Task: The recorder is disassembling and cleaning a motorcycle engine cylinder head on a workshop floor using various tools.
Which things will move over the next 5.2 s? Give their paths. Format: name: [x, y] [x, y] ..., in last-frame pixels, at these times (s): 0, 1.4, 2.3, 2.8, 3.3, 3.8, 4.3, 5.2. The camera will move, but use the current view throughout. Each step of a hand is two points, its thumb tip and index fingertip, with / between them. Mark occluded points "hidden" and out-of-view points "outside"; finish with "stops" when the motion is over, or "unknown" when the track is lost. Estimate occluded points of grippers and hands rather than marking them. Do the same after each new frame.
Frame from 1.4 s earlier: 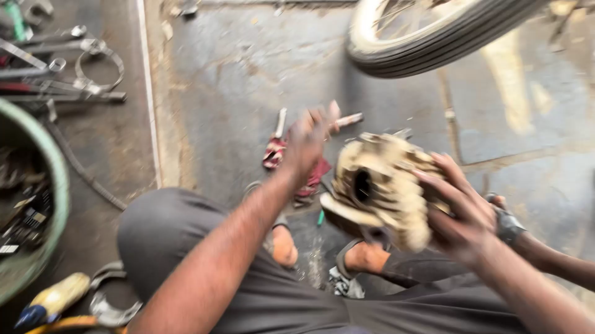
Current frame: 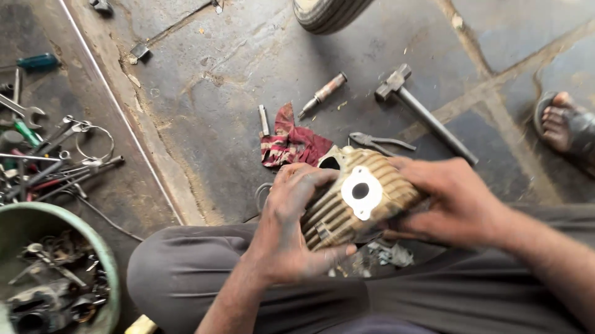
finned motorcycle cylinder head: [361, 199] [450, 236] [461, 229] [453, 220] [452, 224] [467, 235] [499, 266] [540, 303]
left hand: [352, 254]/[336, 176] [419, 227]/[402, 189] [443, 228]/[416, 184] [437, 253]/[411, 196] [434, 243]/[413, 208] [452, 255]/[421, 208] [477, 283]/[480, 272] [477, 279]/[473, 251]
right hand: [391, 231]/[380, 182] [440, 252]/[459, 223] [451, 250]/[483, 235] [457, 269]/[485, 248] [456, 268]/[485, 244] [468, 279]/[500, 270] outside/[560, 325] outside

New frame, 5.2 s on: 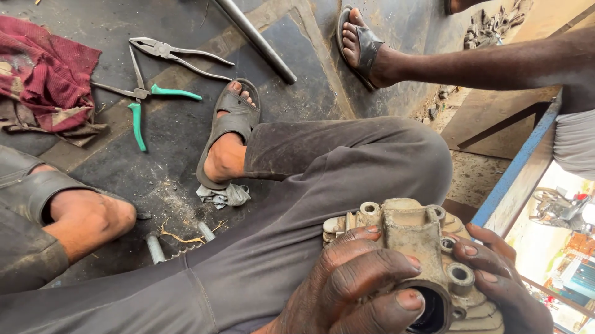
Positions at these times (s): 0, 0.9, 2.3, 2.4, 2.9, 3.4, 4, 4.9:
finned motorcycle cylinder head: [414, 269] [339, 215] [323, 221] [323, 223] [324, 217] [232, 213] [266, 213] [347, 133]
left hand: [411, 319]/[417, 295] [308, 223]/[284, 139] [322, 223]/[278, 155] [316, 229]/[283, 158] [297, 203]/[269, 158] [193, 164]/[191, 144] [250, 214]/[182, 128] [297, 198]/[285, 108]
right hand: [488, 267]/[474, 239] [362, 261]/[388, 161] [346, 192]/[349, 156] [346, 192]/[347, 151] [343, 249]/[309, 211] [223, 242]/[219, 197] [294, 226]/[308, 124] [426, 220]/[413, 81]

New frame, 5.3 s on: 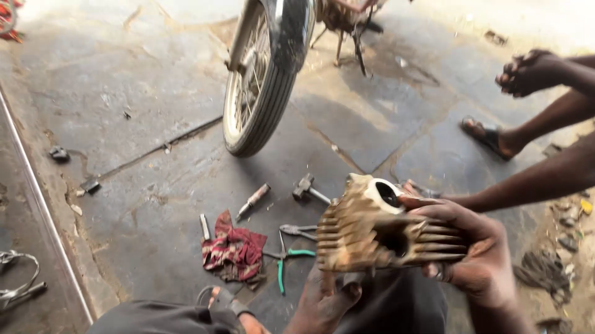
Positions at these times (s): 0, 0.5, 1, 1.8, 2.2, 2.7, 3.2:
finned motorcycle cylinder head: [386, 230] [379, 258] [360, 261] [375, 258] [359, 256] [340, 261] [357, 262]
left hand: [363, 283]/[355, 240] [332, 274]/[318, 243] [358, 273]/[332, 227] [358, 262]/[329, 224] [329, 251]/[322, 228] [312, 255]/[310, 235] [312, 252]/[317, 239]
right hand: [429, 270]/[415, 215] [402, 301]/[377, 244] [350, 258]/[341, 213] [367, 297]/[375, 274] unknown

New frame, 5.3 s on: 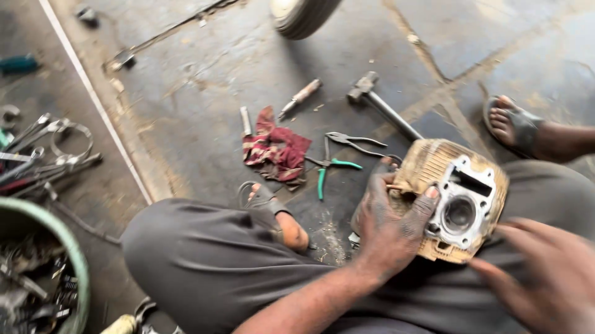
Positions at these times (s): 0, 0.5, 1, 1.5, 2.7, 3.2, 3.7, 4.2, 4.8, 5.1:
finned motorcycle cylinder head: [448, 199] [294, 111] [273, 146] [276, 159] [272, 156] [277, 160] [277, 151] [272, 154] [278, 146] [279, 146]
bare steel combination pliers: [351, 141] [351, 141] [351, 141] [350, 151] [285, 154] [287, 159] [289, 160] [321, 165] [282, 143] [282, 143]
left hand: [435, 193]/[399, 175] [281, 109]/[270, 122] [264, 136]/[248, 143] [261, 146]/[252, 155] [269, 149]/[256, 152] [271, 154]/[254, 152] [276, 143]/[258, 143] [271, 139]/[252, 141] [266, 130]/[254, 142] [265, 129]/[254, 141]
right hand: [451, 243]/[476, 216] [295, 137]/[306, 132] [314, 137]/[325, 123] [370, 174]/[371, 155] [311, 166]/[313, 180] [304, 175]/[304, 190] [308, 189]/[299, 193] [340, 189]/[339, 195] [305, 182]/[303, 153] [301, 183]/[307, 153]

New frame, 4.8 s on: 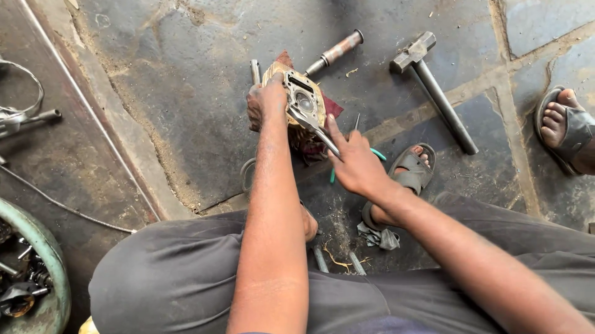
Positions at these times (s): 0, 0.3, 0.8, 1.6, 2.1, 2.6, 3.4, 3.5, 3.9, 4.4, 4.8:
finned motorcycle cylinder head: [296, 97] [296, 97] [296, 97] [298, 97] [298, 98] [295, 97] [322, 103] [321, 104] [321, 105] [317, 100] [314, 97]
bare steel combination pliers: [314, 128] [313, 124] [306, 120] [312, 123] [313, 124] [312, 121] [343, 137] [342, 137] [346, 133] [342, 124] [342, 115]
left hand: [282, 74]/[264, 85] [281, 73]/[264, 84] [282, 73]/[270, 85] [284, 75]/[269, 82] [280, 76]/[271, 83] [278, 74]/[272, 82] [314, 82]/[291, 77] [313, 81]/[291, 77] [312, 80]/[290, 76] [308, 76]/[289, 78] [305, 75]/[289, 79]
right hand: [327, 157]/[329, 118] [321, 154]/[334, 118] [319, 160]/[333, 122] [330, 166]/[333, 125] [334, 157]/[333, 133] [328, 159]/[331, 134] [339, 170]/[356, 142] [340, 172]/[354, 150] [360, 168]/[363, 146] [364, 149]/[361, 124] [364, 129]/[355, 103]

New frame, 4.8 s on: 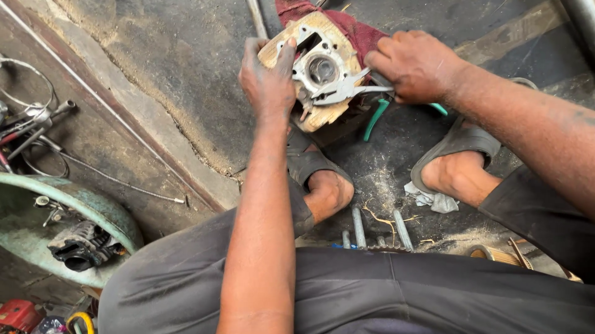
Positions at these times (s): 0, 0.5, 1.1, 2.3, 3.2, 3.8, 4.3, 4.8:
finned motorcycle cylinder head: [313, 69] [335, 79] [333, 76] [317, 91] stops
bare steel combination pliers: [351, 89] [368, 122] [375, 99] [352, 151] [357, 151] [366, 154] [435, 27] [435, 27]
green-handled circlip pliers: [386, 100] [386, 100] [386, 100] [386, 100] [386, 100] [386, 100] [386, 100] [399, 97]
left hand: [292, 43]/[276, 51] [311, 43]/[289, 49] [306, 43]/[289, 68] [322, 64]/[301, 66] [317, 66]/[301, 67] [313, 62]/[298, 59] [314, 57]/[297, 63] [328, 48]/[302, 50]
right hand: [394, 95]/[374, 63] [386, 167]/[393, 141] [417, 119]/[407, 84] [408, 180]/[354, 164] [420, 189]/[363, 169] [427, 195]/[382, 178] [402, 106]/[435, 58] [394, 114]/[406, 103]

